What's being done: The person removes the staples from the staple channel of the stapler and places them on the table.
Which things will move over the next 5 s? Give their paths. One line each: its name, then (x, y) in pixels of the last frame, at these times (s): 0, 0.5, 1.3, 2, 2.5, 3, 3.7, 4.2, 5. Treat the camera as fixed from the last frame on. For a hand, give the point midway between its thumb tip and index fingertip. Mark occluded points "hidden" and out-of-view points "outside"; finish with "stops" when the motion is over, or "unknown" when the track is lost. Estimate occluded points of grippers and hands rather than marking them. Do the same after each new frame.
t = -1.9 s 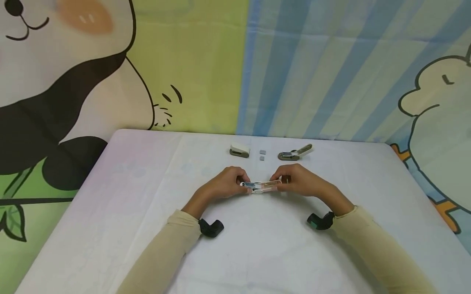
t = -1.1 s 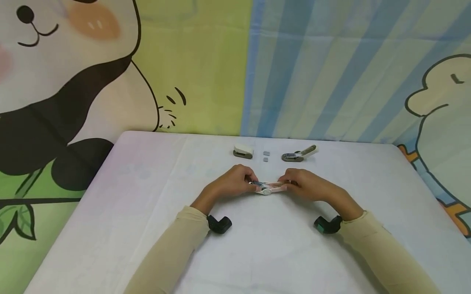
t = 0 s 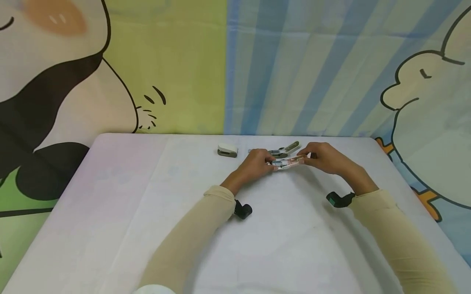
white and olive stapler: (227, 151) (227, 151) (227, 151) (227, 151) (227, 151) (227, 151) (227, 152) (230, 157) (240, 175)
left hand: (275, 166) (274, 166) (272, 165) (227, 156) (209, 149) (217, 147) (223, 153) (228, 162) (238, 182)
right hand: (298, 161) (297, 162) (297, 154) (289, 150) (253, 150) (236, 148) (227, 154) (231, 159) (241, 177)

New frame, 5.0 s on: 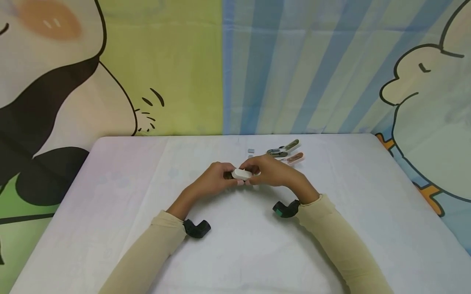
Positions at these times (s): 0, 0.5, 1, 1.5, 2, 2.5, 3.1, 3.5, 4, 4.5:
white and olive stapler: (241, 175) (242, 183) (241, 183) (240, 181) (241, 180) (245, 183) (245, 184) (237, 183) stops
right hand: (242, 177) (239, 188) (243, 188) (242, 188) (239, 180) (250, 183) (242, 176) (239, 187) stops

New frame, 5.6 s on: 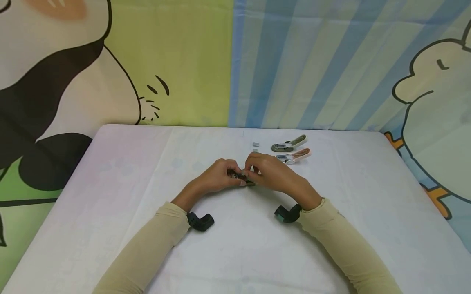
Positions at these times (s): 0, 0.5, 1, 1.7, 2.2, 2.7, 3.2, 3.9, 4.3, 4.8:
white and olive stapler: (244, 179) (252, 179) (253, 179) (253, 180) (253, 179) (253, 180) (253, 180) (256, 185) (264, 196) (286, 183)
small strip of staples: (244, 172) (250, 162) (256, 159) stops
left hand: (242, 182) (243, 181) (244, 181) (242, 182) (242, 182) (243, 181) (243, 182) (244, 187) (251, 198) (274, 188)
right hand: (244, 174) (251, 164) (257, 161) (250, 157) (252, 160) (255, 157) (255, 170) (264, 186) (275, 194) (296, 181)

